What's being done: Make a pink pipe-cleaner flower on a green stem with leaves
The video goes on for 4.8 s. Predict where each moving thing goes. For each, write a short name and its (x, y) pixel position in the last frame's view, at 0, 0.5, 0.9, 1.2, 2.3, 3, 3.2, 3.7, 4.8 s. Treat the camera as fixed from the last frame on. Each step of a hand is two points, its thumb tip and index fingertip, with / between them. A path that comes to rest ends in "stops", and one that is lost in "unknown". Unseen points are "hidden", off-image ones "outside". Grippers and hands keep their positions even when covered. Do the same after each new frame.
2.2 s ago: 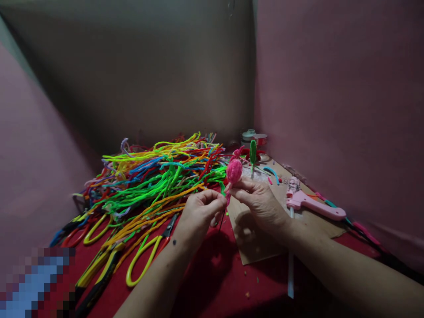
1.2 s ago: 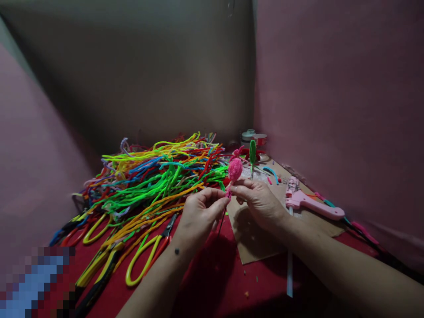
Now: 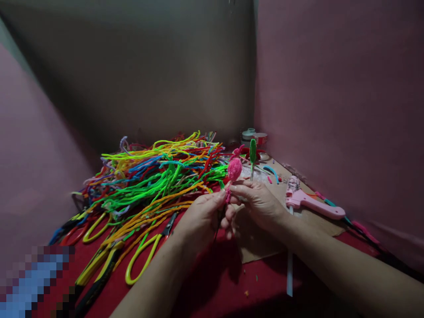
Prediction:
left hand: (230, 194)/(238, 204) (232, 197)/(232, 207) (229, 196)/(230, 206) (231, 199)/(233, 209) (230, 205)/(231, 213) (229, 194)/(231, 207) (227, 196)/(231, 206) (231, 197)/(231, 208) (231, 200)/(229, 207)
right hand: (230, 189)/(230, 196) (229, 189)/(230, 192) (231, 190)/(224, 187) (230, 190)/(226, 190) (232, 192)/(230, 188) (229, 191)/(226, 192) (230, 193)/(227, 193) (229, 190)/(229, 191) (228, 189)/(224, 190)

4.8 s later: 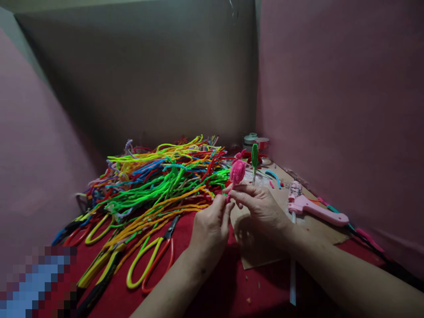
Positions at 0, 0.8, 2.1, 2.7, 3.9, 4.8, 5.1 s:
pink pipe-cleaner flower with green stem: (235, 179) (238, 179) (237, 177) (216, 169) (225, 174) stops
left hand: (233, 204)/(232, 211) (231, 200)/(234, 210) (229, 201)/(232, 207) (218, 185)/(221, 197) (220, 193)/(221, 197) (223, 198)/(223, 203) (222, 193)/(220, 203)
right hand: (231, 193)/(227, 194) (232, 196)/(228, 198) (231, 196)/(230, 202) (213, 182)/(212, 192) (220, 192)/(214, 190) (221, 190)/(219, 192) (219, 192)/(217, 191)

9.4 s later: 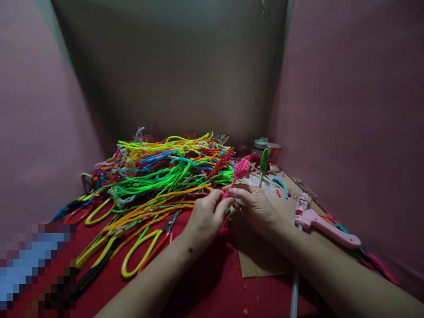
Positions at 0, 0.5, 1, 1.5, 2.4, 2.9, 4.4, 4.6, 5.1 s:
left hand: (231, 199)/(229, 208) (227, 196)/(226, 209) (232, 198)/(228, 202) (224, 195)/(225, 203) (223, 197)/(223, 203) (223, 197)/(223, 202) (226, 200)/(227, 197) (223, 202)/(226, 202) (230, 196)/(230, 203)
right hand: (230, 193)/(227, 191) (229, 193)/(225, 196) (230, 192)/(227, 194) (228, 197)/(227, 199) (227, 197)/(228, 201) (228, 197)/(227, 201) (231, 192)/(228, 194) (230, 192)/(228, 195) (229, 194)/(222, 191)

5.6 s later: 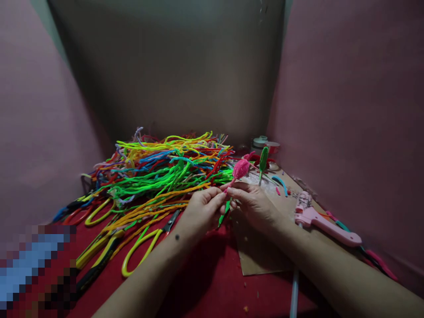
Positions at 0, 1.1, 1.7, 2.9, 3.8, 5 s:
pink pipe-cleaner flower with green stem: (238, 175) (238, 174) (239, 175) (225, 188) (233, 180) (235, 179)
left hand: (229, 195)/(231, 203) (230, 192)/(230, 202) (232, 191)/(233, 201) (211, 181)/(210, 200) (217, 192)/(220, 197) (213, 199)/(213, 199)
right hand: (228, 191)/(224, 190) (229, 192)/(221, 190) (230, 190)/(228, 196) (220, 206)/(227, 217) (226, 195)/(228, 203) (226, 193)/(232, 203)

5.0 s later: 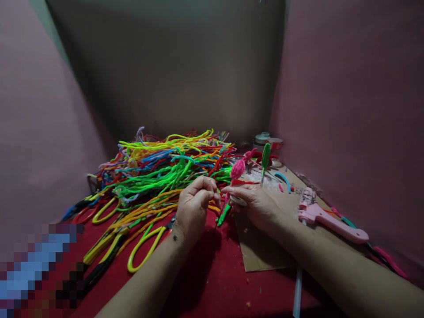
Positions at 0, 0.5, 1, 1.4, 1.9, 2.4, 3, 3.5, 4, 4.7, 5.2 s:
pink pipe-cleaner flower with green stem: (235, 177) (236, 176) (236, 176) (236, 176) (240, 173) stops
left hand: (213, 196)/(214, 197) (218, 189)/(218, 193) (215, 196)/(216, 194) (217, 190)/(220, 191) (231, 197)/(231, 197) (228, 190)/(228, 198) (230, 198)/(231, 199) (228, 188)/(231, 196) (230, 194)/(229, 202) (231, 189)/(232, 199) (230, 193)/(233, 202)
right hand: (227, 191)/(233, 201) (227, 191)/(233, 201) (227, 191)/(231, 200) (228, 191)/(230, 197) (232, 188)/(227, 187) (231, 185)/(223, 181) (231, 187)/(226, 186) (230, 188)/(221, 184) (230, 187)/(225, 187) stops

